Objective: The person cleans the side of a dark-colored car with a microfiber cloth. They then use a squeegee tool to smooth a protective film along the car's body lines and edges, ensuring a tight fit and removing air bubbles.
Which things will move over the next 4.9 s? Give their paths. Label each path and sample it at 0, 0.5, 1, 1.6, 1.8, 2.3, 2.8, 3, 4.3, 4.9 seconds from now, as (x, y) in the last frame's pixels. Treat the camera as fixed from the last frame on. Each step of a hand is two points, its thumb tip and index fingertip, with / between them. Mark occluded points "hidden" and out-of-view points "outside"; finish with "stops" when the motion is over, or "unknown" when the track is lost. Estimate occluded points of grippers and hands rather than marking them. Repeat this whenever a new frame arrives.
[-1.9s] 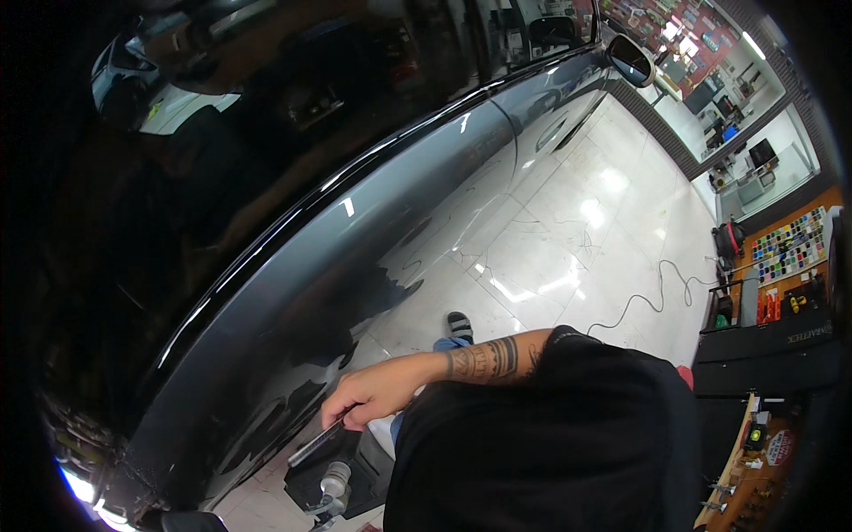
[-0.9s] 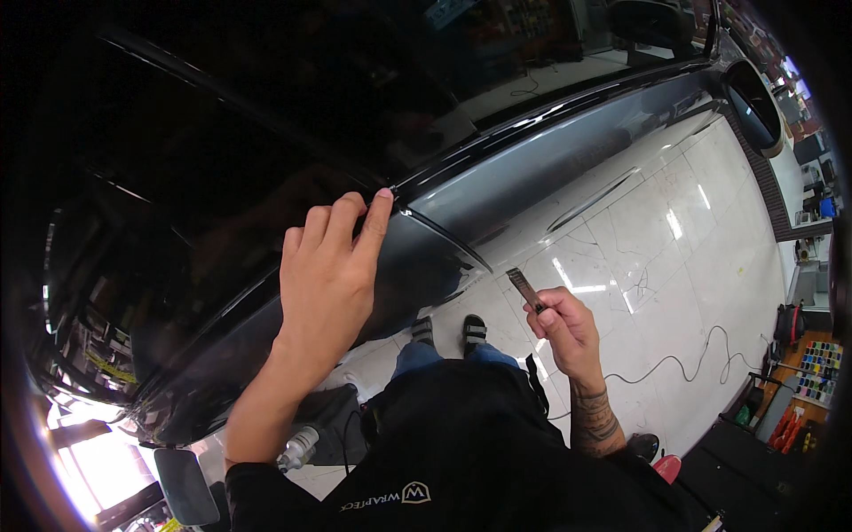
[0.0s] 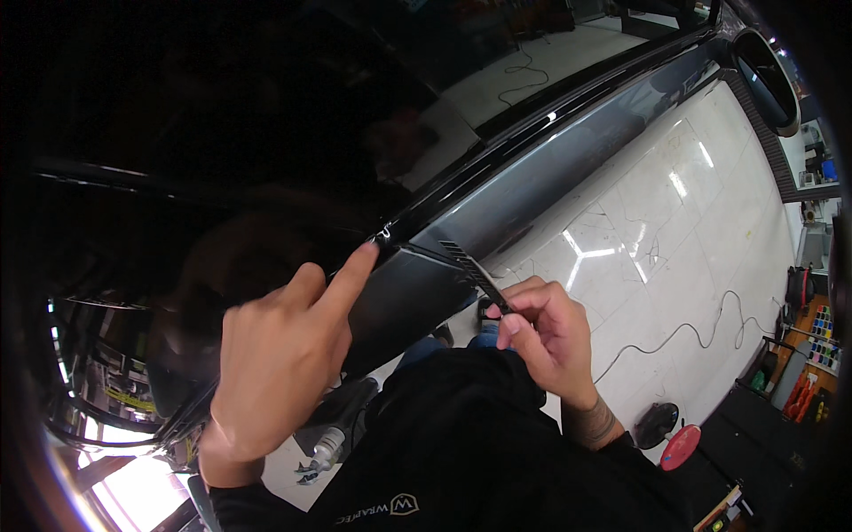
slim metal utility knife: (479, 277) (438, 297) (469, 289) (399, 293) (402, 288) (397, 291) (410, 291) (413, 291) (413, 285) (416, 281)
left hand: (320, 312)/(361, 252) (410, 359)/(407, 283) (319, 313)/(365, 245) (263, 323)/(337, 246) (264, 320)/(337, 240) (291, 300)/(338, 244) (295, 295)/(348, 244) (301, 296)/(352, 242) (287, 304)/(336, 239) (285, 299)/(333, 239)
right hand: (502, 317)/(508, 306) (469, 336)/(484, 331) (493, 323)/(511, 317) (443, 320)/(462, 329) (445, 321)/(464, 325) (435, 337)/(461, 341) (458, 351)/(466, 338) (461, 349)/(463, 335) (466, 342)/(476, 332) (460, 320)/(471, 318)

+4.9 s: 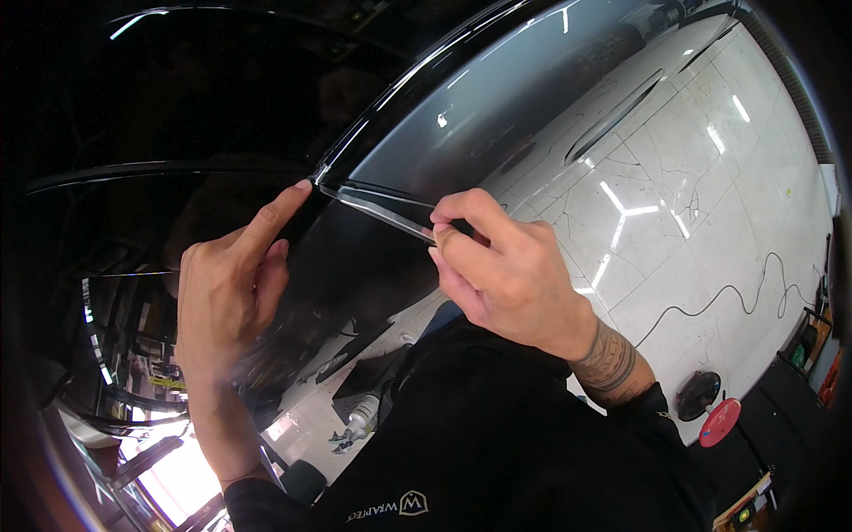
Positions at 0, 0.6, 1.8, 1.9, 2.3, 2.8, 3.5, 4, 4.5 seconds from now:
slim metal utility knife: (389, 217) (398, 213) (467, 118) (412, 124) (419, 121) (429, 110) (415, 107) (414, 140) (413, 113)
left hand: (268, 248)/(302, 184) (268, 245)/(302, 187) (322, 247)/(342, 199) (336, 243)/(354, 195) (353, 222)/(375, 179) (355, 218)/(374, 176) (361, 217)/(373, 171) (357, 224)/(369, 180) (354, 224)/(370, 179)
right hand: (441, 257)/(450, 252) (443, 243)/(457, 241) (482, 175)/(476, 184) (435, 174)/(434, 167) (399, 169)/(408, 155) (399, 161)/(408, 155) (402, 153)/(416, 151) (398, 167)/(409, 144) (400, 157)/(410, 155)

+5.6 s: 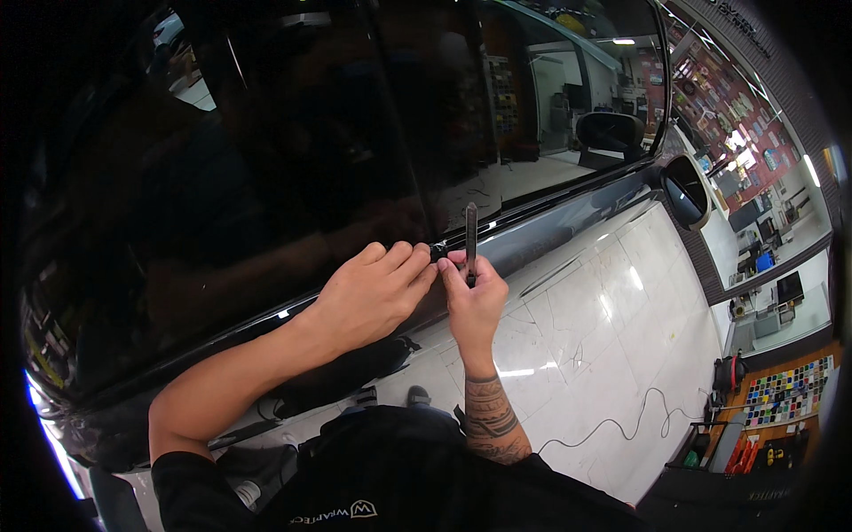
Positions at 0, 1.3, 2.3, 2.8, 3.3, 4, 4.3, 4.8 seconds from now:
slim metal utility knife: (471, 241) (443, 241) (508, 249) (607, 351) (615, 310) (594, 324) (584, 330) (569, 339)
small black squeegee: hidden hidden hidden hidden hidden hidden (378, 509) (316, 419)
left hand: (400, 292)/(427, 266) (396, 291)/(423, 265) (391, 296)/(426, 265) (372, 376)/(389, 357) (366, 488)/(367, 485) (405, 510)/(399, 509) (392, 527)/(382, 516) (337, 423)/(317, 405)
right hand: (445, 259)/(447, 259) (440, 261)/(446, 257) (486, 228)/(495, 228) (587, 362)/(590, 359) (610, 333)/(611, 326) (590, 344)/(591, 342) (592, 361)/(596, 368) (566, 355)/(579, 360)

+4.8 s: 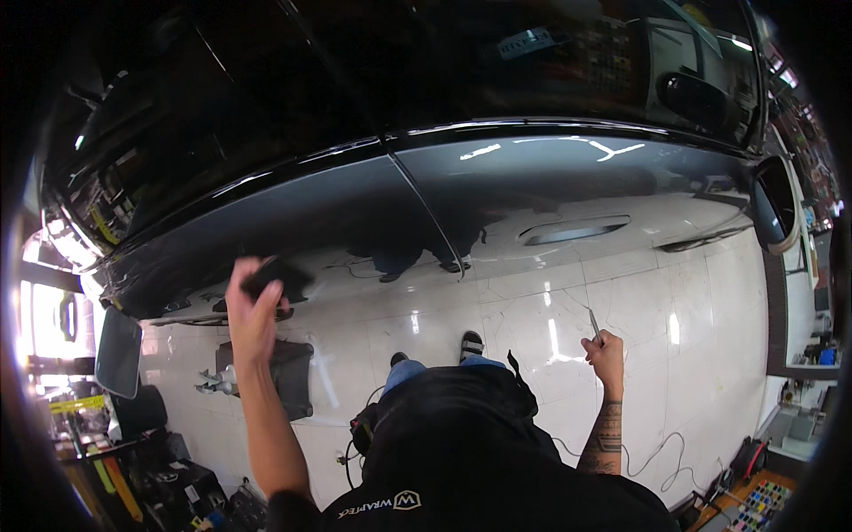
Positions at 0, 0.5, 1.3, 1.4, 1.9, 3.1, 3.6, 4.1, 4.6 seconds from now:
slim metal utility knife: (594, 325) (596, 331) (600, 341) (599, 340) (581, 323) (312, 401) (308, 378) (163, 294) (152, 312)
small black squeegee: (265, 279) (333, 176) (237, 185) (259, 181) hidden hidden hidden hidden hidden
left hand: (281, 291)/(272, 269) (318, 172)/(345, 153) (244, 186)/(239, 162) (279, 187)/(280, 161) (405, 273)/(424, 242) (363, 469)/(376, 476) (339, 467)/(349, 470) (338, 468)/(348, 474) (192, 373)/(193, 367)
right hand: (583, 341)/(595, 353) (586, 343)/(598, 352) (587, 351)/(598, 363) (586, 350)/(598, 361) (578, 330)/(591, 344) (321, 410)/(320, 402) (317, 382)/(311, 377) (170, 303)/(168, 300) (159, 323)/(158, 313)

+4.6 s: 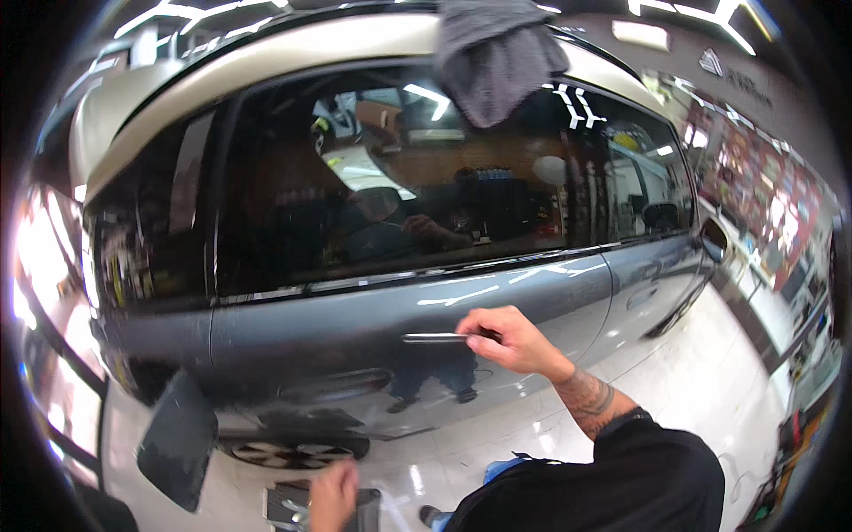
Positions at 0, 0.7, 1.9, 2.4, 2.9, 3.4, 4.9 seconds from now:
slim metal utility knife: (439, 338) (669, 331) (652, 314) (607, 374) (606, 381) (608, 377) (667, 336)
gray microfiber cloth: (495, 57) (466, 168) (374, 315) (238, 376) (287, 343) (491, 291) (585, 103)
left hand: (357, 475)/(353, 469) (447, 129)/(404, 112) (298, 292)/(283, 287) (180, 299)/(172, 299) (257, 332)/(227, 320) (540, 284)/(522, 253) (594, 167)/(588, 158)
right hand: (467, 343)/(460, 335) (676, 342)/(672, 341) (662, 320)/(658, 320) (617, 378)/(615, 380) (614, 390)/(610, 390) (618, 382)/(615, 383) (663, 355)/(659, 347)

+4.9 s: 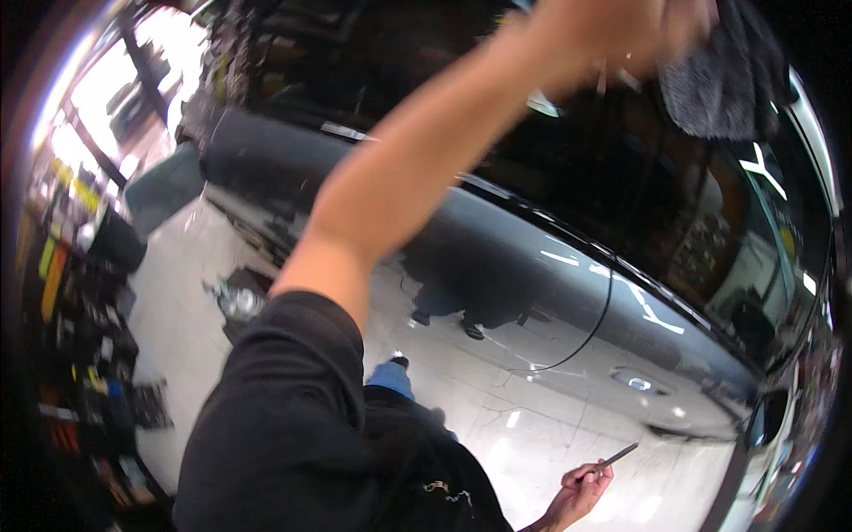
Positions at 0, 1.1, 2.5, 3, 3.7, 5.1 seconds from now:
slim metal utility knife: (614, 459) (247, 98) (260, 94) (260, 96) (249, 89) (245, 93)
left hand: (649, 98)/(652, 84) (358, 438)/(359, 437) (341, 434)/(346, 438) (354, 439)/(356, 438) (342, 426)/(346, 428) (244, 105)/(245, 106)
right hand: (585, 470)/(595, 459) (255, 101)/(261, 99) (267, 95)/(270, 92) (267, 96)/(269, 93) (258, 93)/(264, 88) (249, 101)/(255, 98)

